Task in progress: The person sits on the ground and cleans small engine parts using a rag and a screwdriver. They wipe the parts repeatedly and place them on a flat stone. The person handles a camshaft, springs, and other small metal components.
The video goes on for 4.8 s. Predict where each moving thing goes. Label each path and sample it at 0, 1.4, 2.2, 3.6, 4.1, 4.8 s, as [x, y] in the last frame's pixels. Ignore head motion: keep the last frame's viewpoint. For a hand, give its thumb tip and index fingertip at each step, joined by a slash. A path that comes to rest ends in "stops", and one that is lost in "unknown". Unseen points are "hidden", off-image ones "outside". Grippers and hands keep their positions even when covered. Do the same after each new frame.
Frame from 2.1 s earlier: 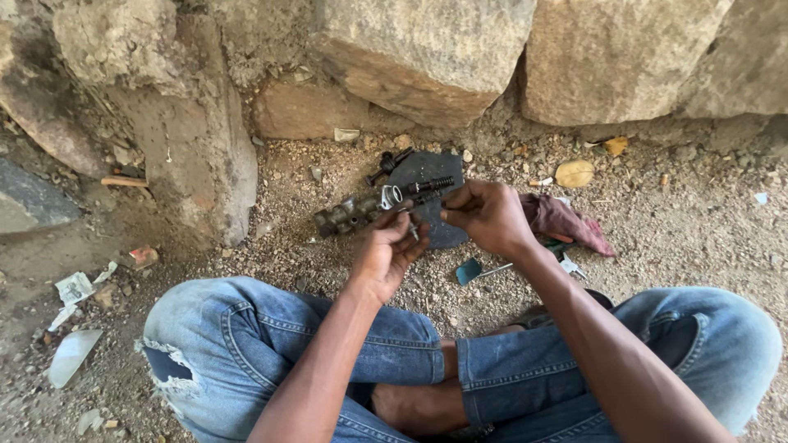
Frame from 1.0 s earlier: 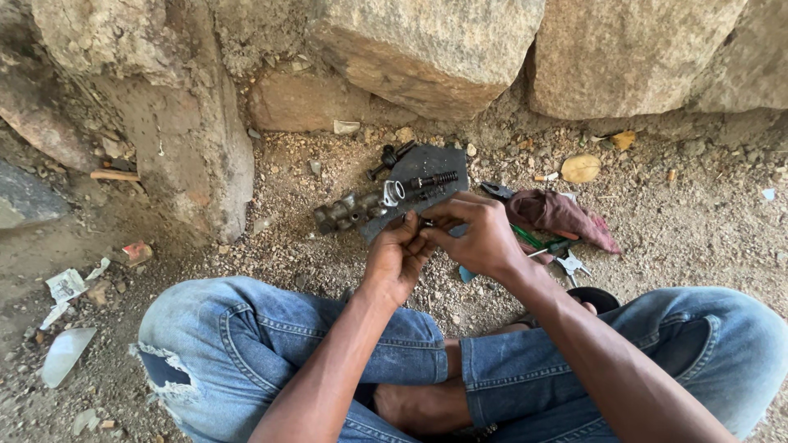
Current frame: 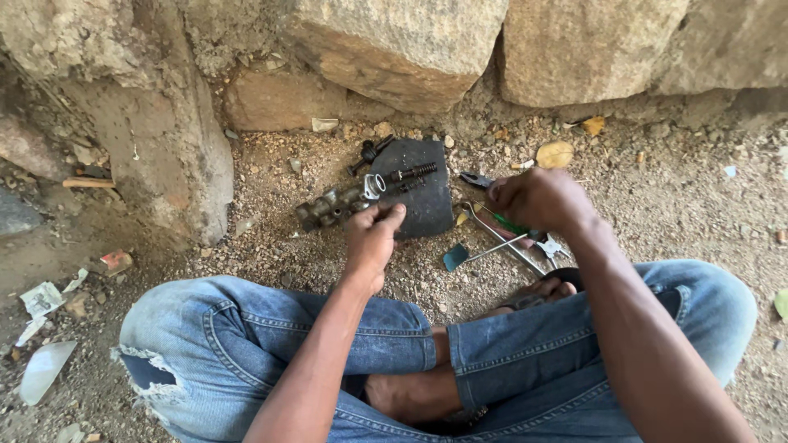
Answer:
small green-handled screwdriver: [507, 224] [489, 167] [472, 183] [486, 184] [478, 185] [477, 184]
black rubber seal ring: hidden [408, 189] [419, 200] [426, 209] [427, 214] [431, 220]
left hand: [400, 210]/[402, 211] [396, 193]/[399, 177] [409, 202]/[415, 193] [415, 205]/[427, 205] [416, 208]/[429, 209] [420, 210]/[433, 213]
right hand: [493, 207]/[495, 199] [485, 162]/[474, 161] [472, 182]/[475, 173] [485, 179]/[488, 172] [473, 182]/[478, 176] [468, 182]/[473, 178]

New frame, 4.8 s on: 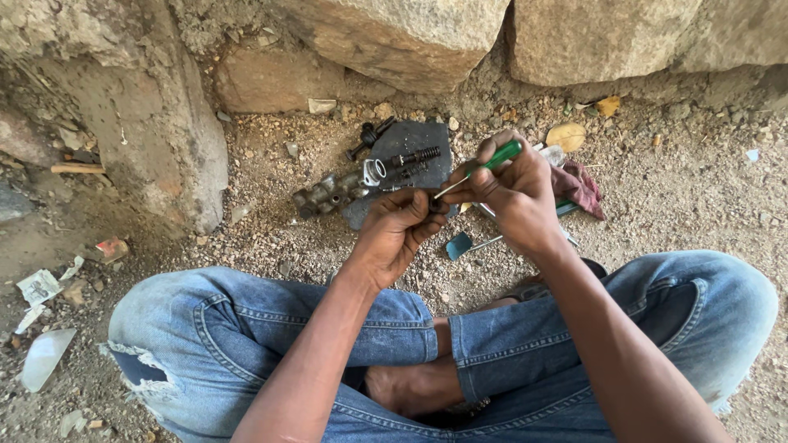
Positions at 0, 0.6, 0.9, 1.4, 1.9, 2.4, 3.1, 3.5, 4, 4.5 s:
small green-handled screwdriver: [486, 165] [479, 183] [476, 190] [484, 188] [488, 178] [510, 163] [551, 151] [547, 153] [555, 158] [520, 189]
maroon rag: [575, 187] [575, 187] [575, 187] [575, 187] [575, 187] [575, 187] [545, 193] [565, 197] [531, 217] [505, 224]
left hand: [424, 195]/[439, 197] [423, 196]/[434, 196] [420, 197]/[432, 195] [426, 203]/[438, 199] [430, 203]/[439, 195] [425, 203]/[431, 192] [526, 180]/[525, 170] [520, 183]/[533, 169] [465, 204]/[470, 192] [466, 228]/[469, 198]
right hand: [476, 163]/[481, 158] [466, 191]/[466, 187] [465, 195]/[465, 192] [474, 189]/[476, 188] [475, 181]/[481, 176] [501, 156]/[503, 158] [536, 148]/[549, 142] [536, 151]/[540, 147] [541, 171]/[543, 152] [488, 211]/[500, 186]

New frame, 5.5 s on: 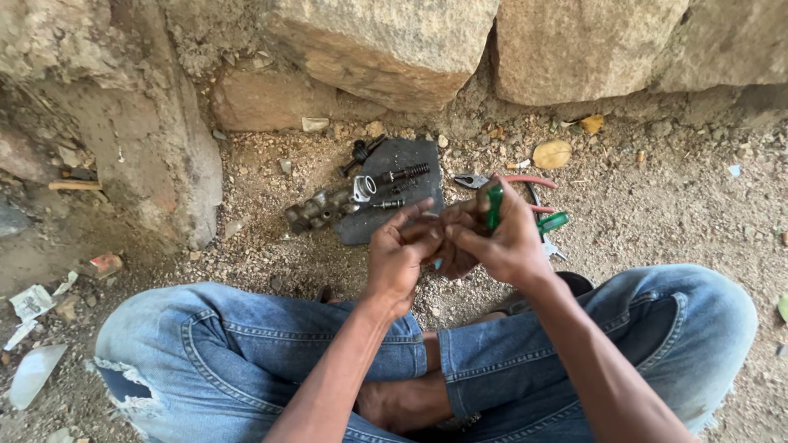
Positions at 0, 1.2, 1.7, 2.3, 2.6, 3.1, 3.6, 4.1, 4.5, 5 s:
small green-handled screwdriver: [494, 209] [489, 216] [483, 216] [490, 211] [492, 204] [490, 203] [500, 204] [507, 203] [506, 216] [513, 212]
maroon rag: [457, 250] [447, 266] [442, 261] [446, 262] [450, 260] [454, 251] [453, 239] [461, 248] [457, 256] [462, 260]
black rubber seal ring: hidden hidden hidden hidden hidden hidden hidden [443, 226] [426, 225] [432, 229]
left hand: [437, 238]/[432, 204] [432, 227]/[434, 237] [427, 225]/[427, 227] [430, 229]/[429, 221] [437, 231]/[432, 225] [444, 235]/[441, 227] [429, 228]/[434, 224] [437, 235]/[448, 237] [414, 222]/[432, 224] [440, 242]/[452, 238]
right hand: [452, 229]/[475, 210] [447, 232]/[469, 205] [445, 235]/[471, 205] [452, 220]/[479, 195] [466, 205]/[479, 195] [465, 204]/[472, 202] [472, 203]/[476, 204] [479, 206]/[489, 200] [465, 224]/[492, 214] [476, 209]/[493, 207]

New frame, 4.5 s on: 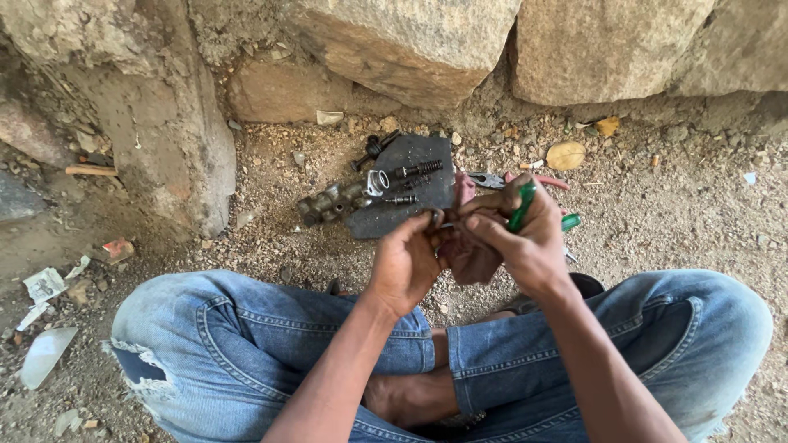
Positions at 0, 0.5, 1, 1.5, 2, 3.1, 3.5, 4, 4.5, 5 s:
small green-handled screwdriver: [520, 210] [526, 206] [524, 209] [514, 215] [504, 218] [506, 220] [472, 222] [477, 216] [487, 214] [495, 215]
maroon rag: [470, 247] [474, 252] [474, 242] [466, 257] [462, 256] [455, 248] [441, 256] [446, 259] [446, 260] [453, 271]
black rubber seal ring: [438, 218] [444, 221] [449, 225] [455, 228] hidden hidden hidden hidden [439, 223] [441, 226]
left hand: [425, 214]/[444, 217] [452, 235]/[464, 231] [454, 235]/[458, 224] [457, 235]/[455, 230] [452, 235]/[451, 229] [442, 222]/[450, 226] [434, 217]/[447, 226] [443, 223]/[449, 227] [430, 232]/[437, 226] [443, 229]/[450, 225]
right hand: [477, 217]/[505, 208] [488, 203]/[506, 201] [482, 210]/[513, 207] [473, 217]/[503, 204] [461, 223]/[491, 212] [470, 219]/[495, 218] [450, 232]/[462, 215] [453, 228]/[462, 209] [451, 228]/[474, 213] [459, 222]/[482, 204]

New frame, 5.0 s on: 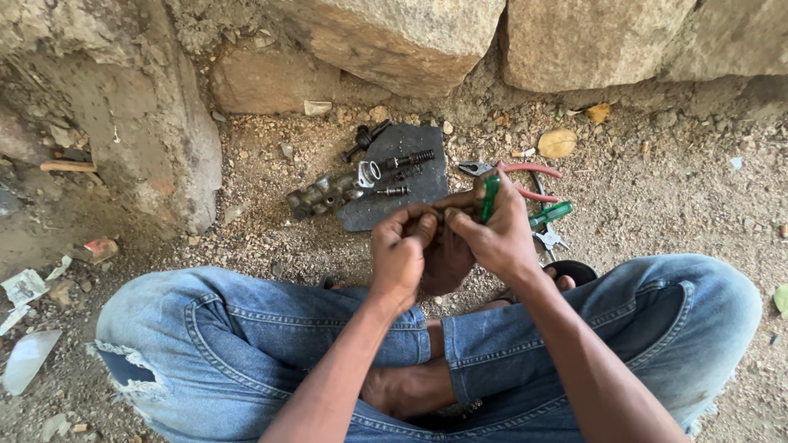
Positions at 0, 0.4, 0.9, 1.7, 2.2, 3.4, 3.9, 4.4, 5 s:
small green-handled screwdriver: [486, 203] [490, 200] [486, 206] [482, 204] [494, 199] [476, 218] [518, 191] [480, 204] [522, 179]
maroon rag: [446, 261] [450, 262] [452, 267] [448, 266] [442, 266] [449, 269] [465, 260] [471, 270] [471, 270]
left hand: [435, 219]/[441, 215] [442, 221]/[447, 219] [434, 221]/[431, 217] [428, 214]/[433, 209] [439, 223]/[439, 223] [435, 221]/[440, 211] [413, 204]/[417, 206] [425, 210]/[433, 221] [406, 193]/[395, 196]
right hand: [451, 211]/[473, 192] [456, 219]/[480, 196] [449, 220]/[472, 198] [446, 220]/[467, 197] [450, 220]/[479, 191] [450, 227]/[468, 203] [487, 217]/[493, 190] [440, 221]/[459, 212] [484, 183]/[492, 177]

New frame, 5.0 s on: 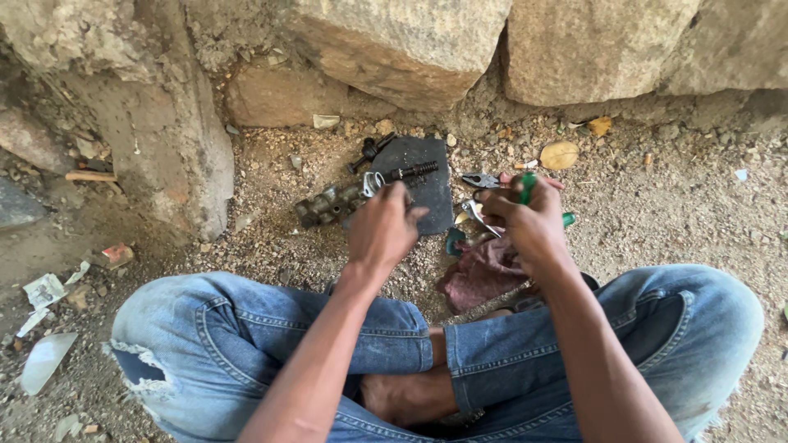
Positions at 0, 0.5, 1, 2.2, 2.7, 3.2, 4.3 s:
small green-handled screwdriver: [526, 191] [502, 196] [508, 194] [497, 205] [494, 207] [487, 221] [468, 234]
small metal piston: hidden hidden [417, 197] [430, 236] [428, 228] [426, 219] hidden
left hand: [412, 203]/[402, 207] [384, 192]/[399, 188] [410, 207]/[409, 186] [433, 216]/[445, 215] [430, 220]/[445, 229] [433, 223]/[444, 233] [431, 231]/[444, 248]
right hand: [488, 194]/[497, 189] [468, 205]/[476, 201] [477, 203]/[487, 198] [455, 212]/[480, 199] [449, 219]/[478, 204] [450, 236]/[474, 216] [449, 246]/[457, 228]

